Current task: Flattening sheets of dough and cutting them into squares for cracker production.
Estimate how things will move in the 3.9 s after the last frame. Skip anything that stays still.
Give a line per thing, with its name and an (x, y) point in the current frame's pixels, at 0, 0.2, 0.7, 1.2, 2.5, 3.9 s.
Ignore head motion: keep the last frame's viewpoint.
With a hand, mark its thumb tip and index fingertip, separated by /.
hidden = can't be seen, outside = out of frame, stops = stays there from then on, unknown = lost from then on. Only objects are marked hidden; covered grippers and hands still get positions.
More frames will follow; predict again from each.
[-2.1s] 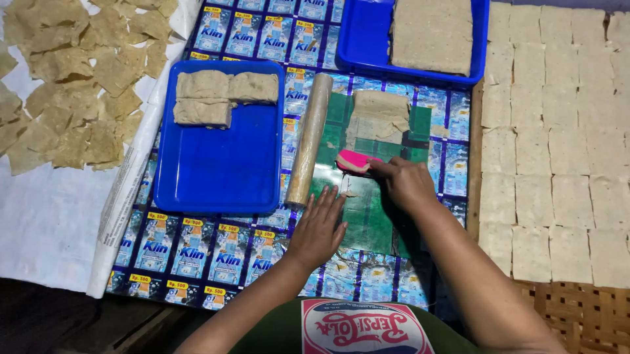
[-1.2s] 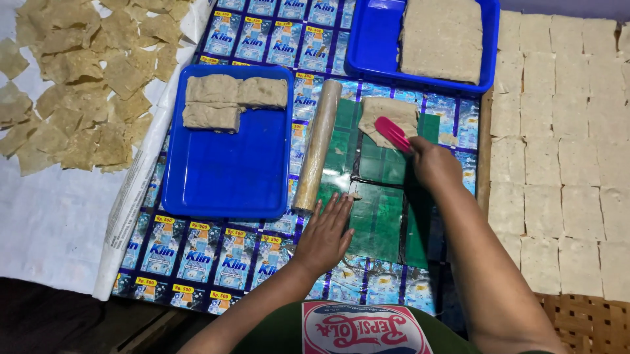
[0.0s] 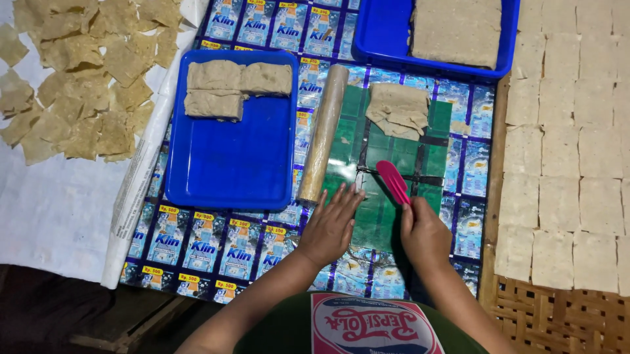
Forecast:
pink plastic spatula: (400, 195) (386, 206) (415, 159) (435, 93) (425, 137) (459, 225)
plastic-wrapped rolling pin: (324, 134) (324, 134) (324, 134) (324, 134) (324, 134) (396, 130)
partly flattened dough piece: (398, 109) (398, 109) (398, 109) (398, 109) (404, 129) (400, 124)
left hand: (352, 219)/(362, 190) (350, 218)/(367, 200) (346, 216)/(361, 205) (350, 218)/(359, 202) (407, 128)/(404, 96) (389, 126)/(369, 109)
right hand: (407, 209)/(409, 206) (395, 220)/(397, 217) (435, 178)/(430, 169) (450, 101)/(447, 98) (434, 165)/(424, 134) (431, 107)/(442, 124)

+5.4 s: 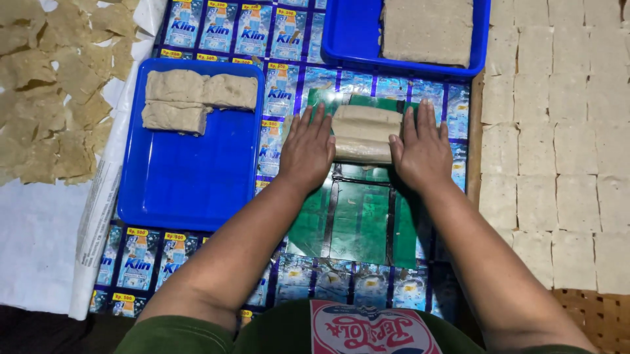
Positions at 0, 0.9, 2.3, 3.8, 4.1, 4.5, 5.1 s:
plastic-wrapped rolling pin: (364, 149) (365, 137) (364, 131) (336, 157) (342, 159) (341, 169) (352, 133)
left hand: (332, 140)/(329, 117) (325, 102)/(323, 66) (322, 89)/(312, 59) (299, 165)/(299, 137) (311, 141)/(306, 120) (312, 168)/(302, 138) (317, 87)/(299, 56)
right hand: (392, 137)/(409, 110) (390, 91)/(415, 57) (399, 79)/(417, 48) (370, 172)/(372, 144) (373, 148)/(393, 121) (368, 176)/(393, 144) (376, 88)/(394, 54)

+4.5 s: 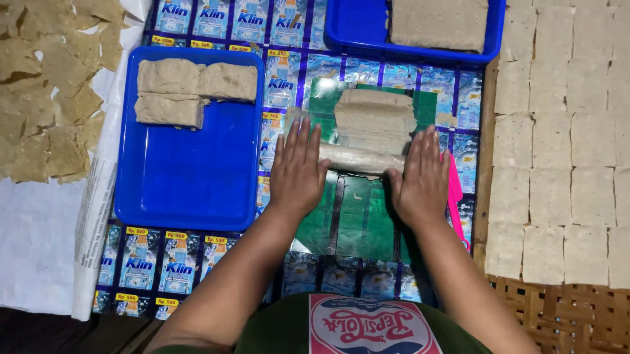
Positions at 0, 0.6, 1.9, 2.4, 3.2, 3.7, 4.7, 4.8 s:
pink plastic spatula: (455, 199) hidden (432, 234) (418, 213) (403, 166) (349, 212) (469, 156) (470, 168)
plastic-wrapped rolling pin: (359, 160) (372, 120) (314, 148) (315, 144) (314, 141) (311, 143) stops
left hand: (329, 159)/(319, 127) (336, 70)/(317, 33) (320, 202)/(308, 176) (320, 200)/(309, 174) (320, 197)/(309, 171) (320, 199)/(306, 171) (317, 199)/(301, 170) (316, 199)/(300, 170)
right hand: (389, 169)/(418, 135) (402, 72)/(426, 32) (425, 207)/(433, 207) (413, 195)/(422, 194) (407, 157)/(418, 157) (362, 197)/(370, 194) (478, 147)/(477, 141) (472, 151)/(479, 149)

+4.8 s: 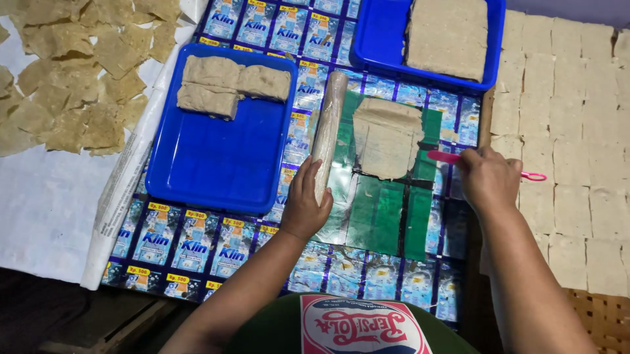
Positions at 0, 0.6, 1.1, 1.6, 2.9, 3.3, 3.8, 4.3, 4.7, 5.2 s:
pink plastic spatula: (461, 161) (443, 149) (413, 143) (404, 142) (386, 178) (441, 177) (410, 176) (408, 183) (428, 189) (435, 199)
right hand: (460, 162)/(465, 161) (443, 150)/(446, 154) (415, 146)/(418, 148) (404, 146)/(406, 144) (389, 182)/(388, 180) (446, 189)/(439, 171) (417, 183)/(411, 176) (411, 187)/(405, 182) (424, 198)/(431, 201) (440, 210)/(427, 194)

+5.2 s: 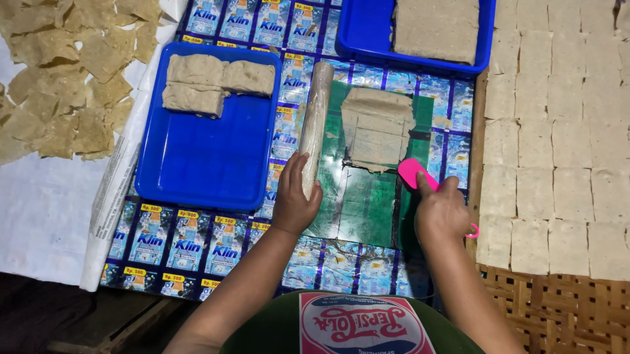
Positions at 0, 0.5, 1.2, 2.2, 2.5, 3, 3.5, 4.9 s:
pink plastic spatula: (427, 184) (437, 141) (421, 158) (434, 172) (434, 172) (434, 172) (434, 172) (453, 168)
plastic-wrapped rolling pin: (315, 130) (315, 131) (334, 131) stops
thin cut dough square: (376, 147) (376, 147) (385, 145) (378, 180) (431, 228) outside outside hidden
left hand: (317, 183)/(308, 157) (317, 184)/(308, 158) (397, 177)/(377, 138) (365, 165)/(364, 166) (418, 204)/(421, 209) (545, 347)/(569, 316) (542, 343)/(559, 304) (458, 239)/(474, 227)
right hand: (432, 195)/(419, 179) (441, 162)/(441, 142) (412, 158)/(415, 156) (421, 170)/(411, 183) (460, 230)/(457, 218) outside outside (467, 194)/(478, 175)

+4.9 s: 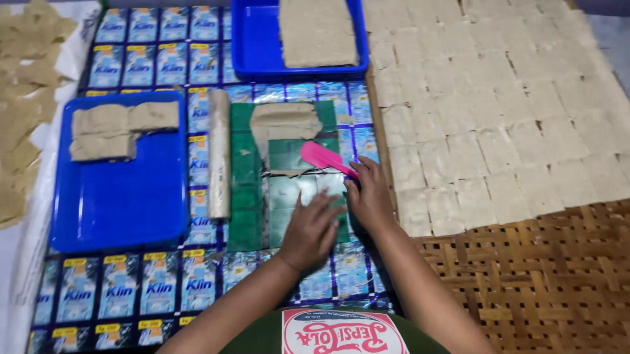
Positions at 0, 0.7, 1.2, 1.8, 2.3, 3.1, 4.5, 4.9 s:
pink plastic spatula: (335, 163) (365, 119) (317, 94) (283, 115) (281, 148) (261, 114) (314, 134) (316, 127)
plastic-wrapped rolling pin: (219, 153) (219, 153) (219, 153) (219, 153) (219, 153) (219, 153) (233, 140) (232, 140)
left hand: (337, 221)/(345, 207) (275, 193)/(263, 171) (277, 195)/(258, 170) (273, 193)/(259, 170) (269, 196)/(258, 173) (267, 194)/(256, 170) (247, 165)/(224, 136) (243, 159)/(224, 133)
right hand: (346, 182)/(350, 164) (370, 127)/(376, 126) (324, 92)/(330, 94) (280, 126)/(288, 126) (286, 165)/(288, 158) (267, 128)/(267, 114) (317, 167)/(310, 131) (332, 137)/(312, 127)

